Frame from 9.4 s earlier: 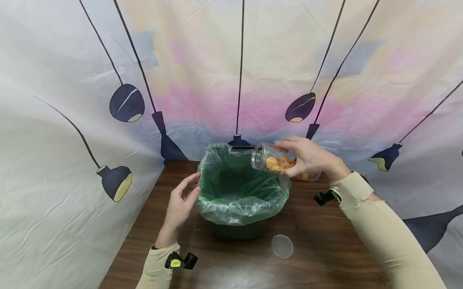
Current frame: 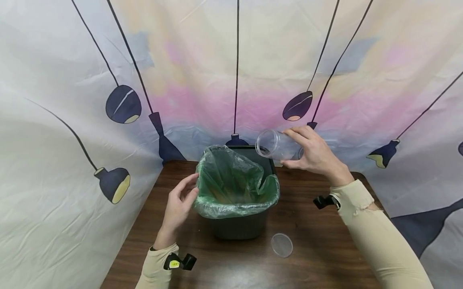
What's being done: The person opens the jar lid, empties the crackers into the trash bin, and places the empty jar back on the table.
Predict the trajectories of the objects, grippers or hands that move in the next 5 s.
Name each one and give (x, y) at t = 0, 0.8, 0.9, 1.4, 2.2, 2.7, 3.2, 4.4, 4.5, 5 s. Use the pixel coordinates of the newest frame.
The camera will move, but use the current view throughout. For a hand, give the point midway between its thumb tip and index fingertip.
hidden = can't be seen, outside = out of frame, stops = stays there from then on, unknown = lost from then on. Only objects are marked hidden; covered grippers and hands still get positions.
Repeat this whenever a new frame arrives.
clear plastic jar: (281, 146) (284, 146) (285, 146) (287, 146) (289, 145) (292, 145) (294, 145) (297, 146) stops
right hand: (278, 148) (281, 148) (282, 148) (284, 148) (287, 148) (289, 148) (291, 149) (294, 149) stops

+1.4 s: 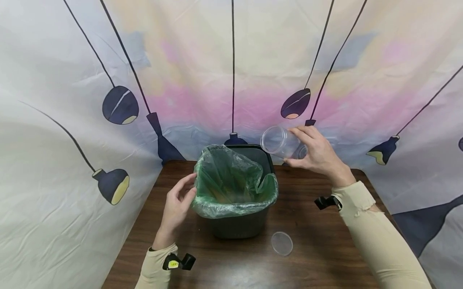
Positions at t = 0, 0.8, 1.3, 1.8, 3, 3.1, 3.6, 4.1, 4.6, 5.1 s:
clear plastic jar: (285, 144) (288, 143) (290, 143) (292, 143) (296, 145) (296, 144) (297, 145) (298, 146) (299, 147) (301, 149)
right hand: (282, 147) (285, 146) (287, 146) (289, 147) (292, 147) (292, 147) (293, 148) (296, 148) stops

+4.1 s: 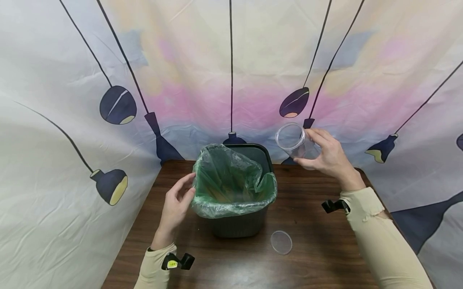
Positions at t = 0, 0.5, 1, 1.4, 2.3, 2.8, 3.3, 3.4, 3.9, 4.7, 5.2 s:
clear plastic jar: (297, 145) (298, 146) (300, 148) (301, 149) (303, 151) (304, 152) (305, 154) (304, 154) (306, 155) (308, 157) (308, 158)
right hand: (295, 147) (296, 148) (297, 149) (299, 150) (301, 152) (301, 153) (302, 154) stops

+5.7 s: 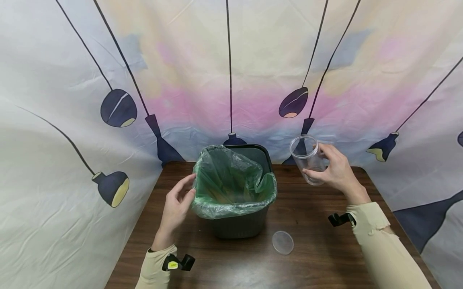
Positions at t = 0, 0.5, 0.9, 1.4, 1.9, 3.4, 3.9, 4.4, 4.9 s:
clear plastic jar: (309, 160) (310, 161) (312, 163) (312, 165) (313, 166) (314, 170) (314, 172) stops
right hand: (304, 159) (306, 162) (307, 163) (307, 165) (308, 165) (310, 169) (310, 171) stops

